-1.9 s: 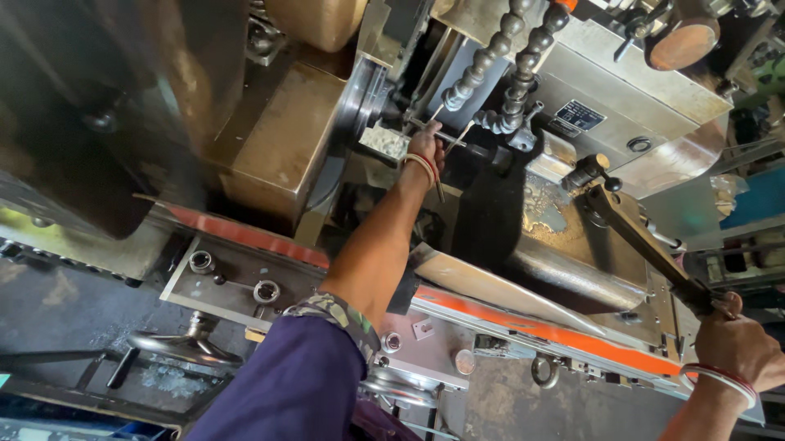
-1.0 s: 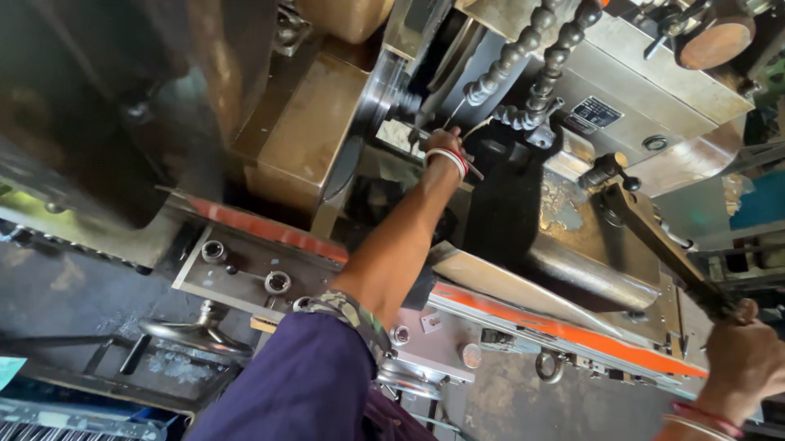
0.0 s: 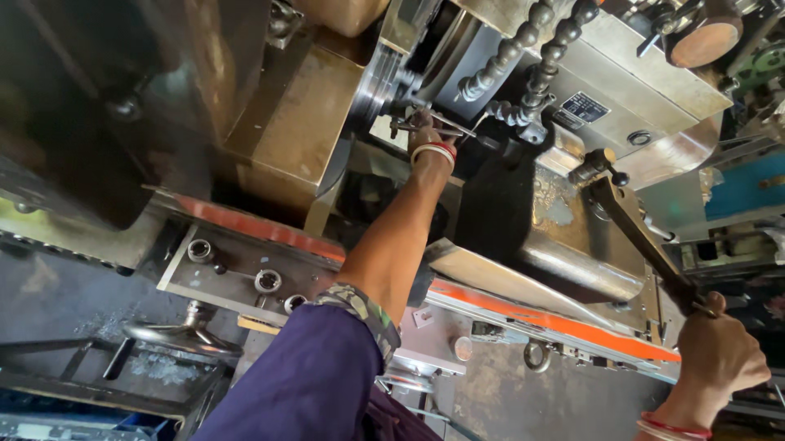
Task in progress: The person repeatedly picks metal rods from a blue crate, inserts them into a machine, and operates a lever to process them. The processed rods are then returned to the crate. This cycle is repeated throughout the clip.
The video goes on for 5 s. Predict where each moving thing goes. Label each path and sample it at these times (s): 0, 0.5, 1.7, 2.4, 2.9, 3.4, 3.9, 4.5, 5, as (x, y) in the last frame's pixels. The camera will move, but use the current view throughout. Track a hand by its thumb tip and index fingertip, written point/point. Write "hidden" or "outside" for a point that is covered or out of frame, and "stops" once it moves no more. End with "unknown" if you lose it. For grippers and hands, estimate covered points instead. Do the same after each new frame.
steel rod: (429, 130) (470, 171) outside outside hidden hidden hidden hidden hidden
left hand: (420, 104)/(420, 106) (468, 130)/(474, 115) outside outside outside outside outside outside outside
right hand: (718, 302)/(715, 332) (555, 356)/(584, 340) outside outside outside outside outside outside outside

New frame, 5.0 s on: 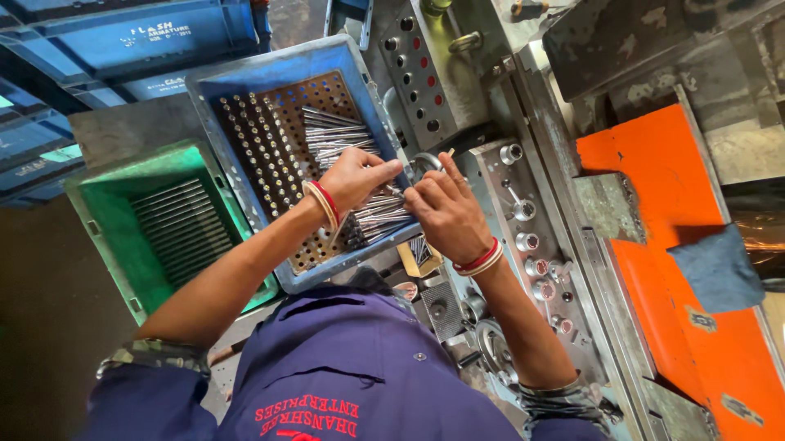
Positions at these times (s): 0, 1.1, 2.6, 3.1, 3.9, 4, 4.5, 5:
steel rod: (399, 190) (325, 197) outside (719, 252) hidden hidden hidden (725, 267)
left hand: (398, 164)/(394, 183) (323, 146)/(324, 150) outside outside (749, 277)/(740, 279) (747, 276)/(737, 278) (744, 278)/(728, 280) outside
right hand: (409, 204)/(409, 193) (504, 336)/(488, 356) outside outside outside outside outside outside

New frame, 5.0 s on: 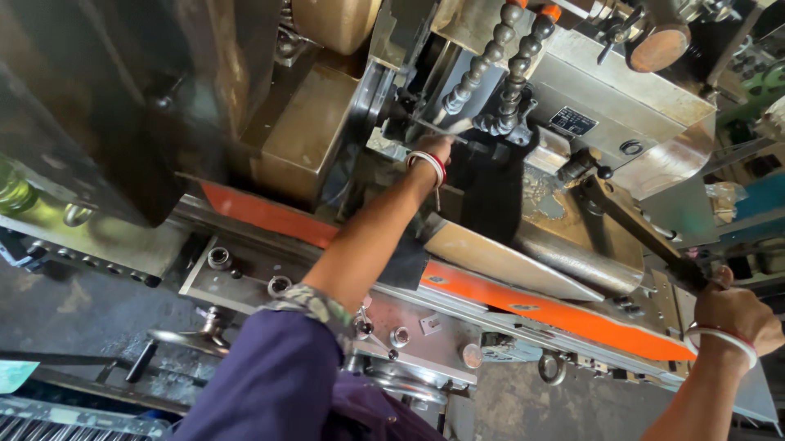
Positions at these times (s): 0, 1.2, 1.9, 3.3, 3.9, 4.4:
long dark machine lever: (644, 236) (643, 228) (651, 232) (656, 230) (626, 219) hidden
steel rod: (439, 130) (452, 132) (450, 131) (425, 137) (434, 144) (198, 164)
steel rod: (438, 196) (448, 177) (441, 176) (444, 127) stops
left hand: (455, 131)/(455, 144) (445, 111)/(444, 125) (427, 102)/(426, 111) (421, 113)/(420, 116) (454, 119)/(455, 110) (212, 171)/(208, 163)
right hand: (725, 272)/(727, 316) (734, 275)/(738, 319) (738, 277)/(741, 317) (737, 278)/(738, 316) (646, 321)/(658, 300) (242, 285)/(238, 258)

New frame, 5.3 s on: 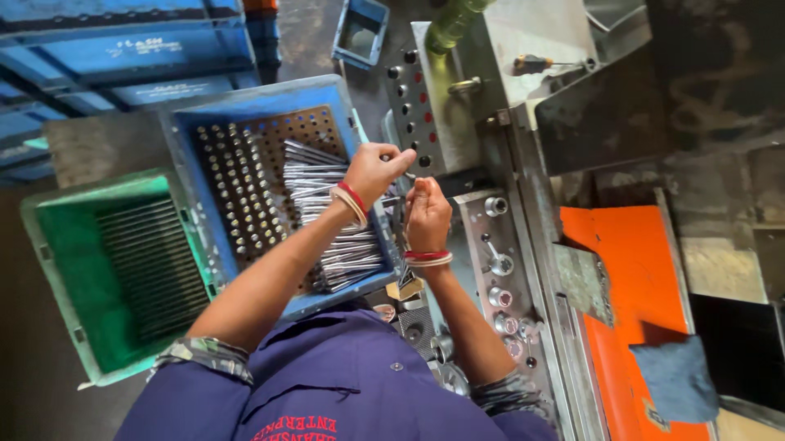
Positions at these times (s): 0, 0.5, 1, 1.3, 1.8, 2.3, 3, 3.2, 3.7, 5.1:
steel rod: (402, 172) (305, 152) hidden hidden hidden hidden hidden hidden hidden hidden
steel rod: hidden hidden hidden hidden hidden hidden hidden (238, 242) (326, 214) (357, 285)
left hand: (412, 156)/(400, 172) (311, 133)/(317, 157) (265, 236)/(266, 242) (271, 236)/(273, 243) (263, 225)/(262, 231) (207, 189)/(218, 198) (217, 197)/(231, 202) (204, 199)/(216, 201) (308, 182)/(326, 188) (379, 253)/(363, 272)
right hand: (420, 183)/(412, 198) (330, 194)/(329, 184) (335, 169)/(324, 164) (336, 173)/(327, 166) (307, 214)/(302, 204) (243, 250)/(244, 249) (237, 248)/(237, 247) (236, 239)/(240, 234) (337, 241)/(347, 243) (358, 303)/(366, 332)

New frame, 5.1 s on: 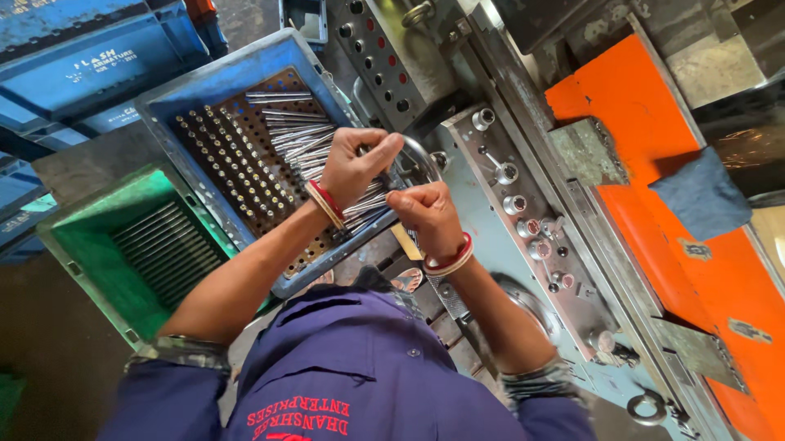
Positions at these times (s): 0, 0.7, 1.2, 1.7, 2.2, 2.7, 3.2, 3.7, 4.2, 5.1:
steel rod: hidden hidden hidden hidden hidden hidden (764, 153) (761, 156) (757, 154) (715, 143)
steel rod: (386, 179) (309, 185) (709, 68) (745, 180) (754, 180) (763, 180) (771, 180) (762, 179) (755, 173) (766, 174)
left hand: (398, 138)/(388, 167) (301, 133)/(303, 135) (707, 16)/(707, 19) outside (753, 155)/(748, 153) (761, 144)/(758, 148) (773, 121)/(769, 130) (766, 118)/(761, 130) (765, 117)/(761, 135) (744, 133)/(738, 141)
right hand: (393, 196)/(409, 223) (473, 357)/(482, 365) (725, 410)/(738, 417) outside outside outside outside outside outside outside

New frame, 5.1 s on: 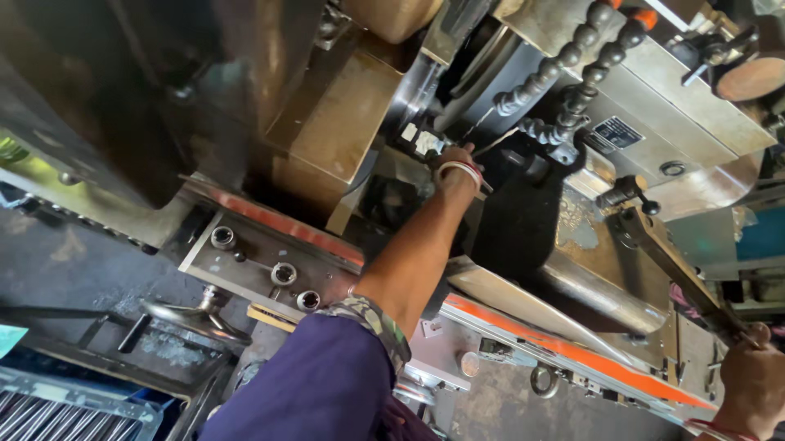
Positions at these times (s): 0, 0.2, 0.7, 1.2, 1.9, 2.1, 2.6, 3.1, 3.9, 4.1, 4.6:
steel rod: (449, 147) (451, 146) (456, 142) (484, 164) (59, 229) (67, 291) (18, 328) outside hidden hidden hidden
steel rod: (483, 183) (449, 129) (479, 136) (474, 134) (474, 134) (474, 134) hidden hidden hidden hidden hidden
left hand: (463, 129)/(465, 135) (459, 120)/(460, 127) (446, 115)/(450, 116) (473, 134)/(476, 133) (73, 220)/(85, 219) (56, 265)/(70, 287) outside/(19, 326) outside outside outside outside
right hand: (759, 332)/(746, 355) (764, 332)/(746, 354) (746, 343)/(739, 377) (712, 361)/(759, 357) (239, 293)/(243, 259) (168, 292)/(174, 291) (41, 320)/(66, 341) outside outside outside outside

